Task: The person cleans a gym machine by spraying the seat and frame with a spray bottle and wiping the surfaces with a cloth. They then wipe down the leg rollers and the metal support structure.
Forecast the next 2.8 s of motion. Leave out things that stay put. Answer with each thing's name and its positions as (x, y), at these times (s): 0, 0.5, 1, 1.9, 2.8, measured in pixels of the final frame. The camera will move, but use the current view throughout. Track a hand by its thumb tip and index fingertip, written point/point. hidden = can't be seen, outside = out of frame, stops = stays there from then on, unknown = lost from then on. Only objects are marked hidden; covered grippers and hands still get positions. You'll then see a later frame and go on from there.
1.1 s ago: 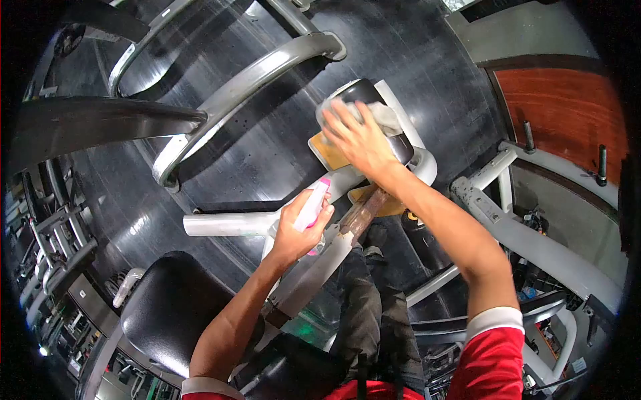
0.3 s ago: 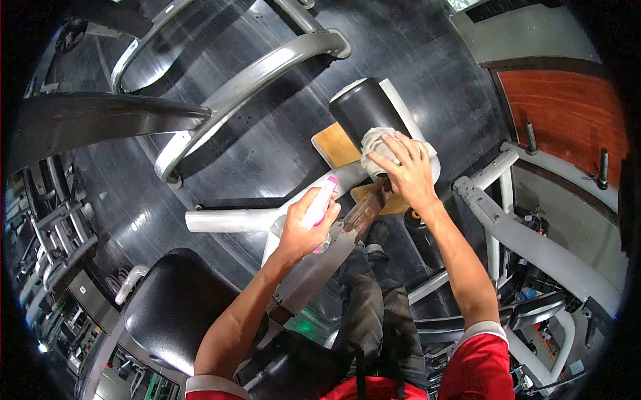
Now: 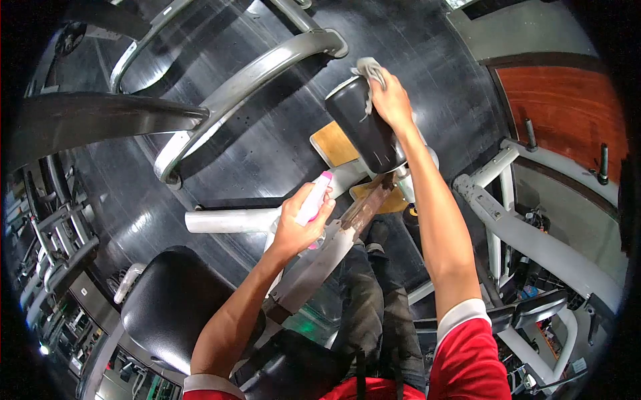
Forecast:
white and pink spray bottle: (314, 201) (314, 202) (314, 203) (315, 202) (331, 219)
light grey cleaning cloth: (371, 76) (391, 121) (386, 129) (383, 153) (397, 198)
left hand: (332, 204)/(329, 194) (331, 204)/(330, 193) (332, 204)/(331, 195) (333, 205)/(332, 194) (349, 220)/(347, 212)
right hand: (372, 79)/(377, 70) (397, 138)/(397, 112) (394, 150)/(389, 122) (405, 170)/(386, 149) (415, 214)/(399, 191)

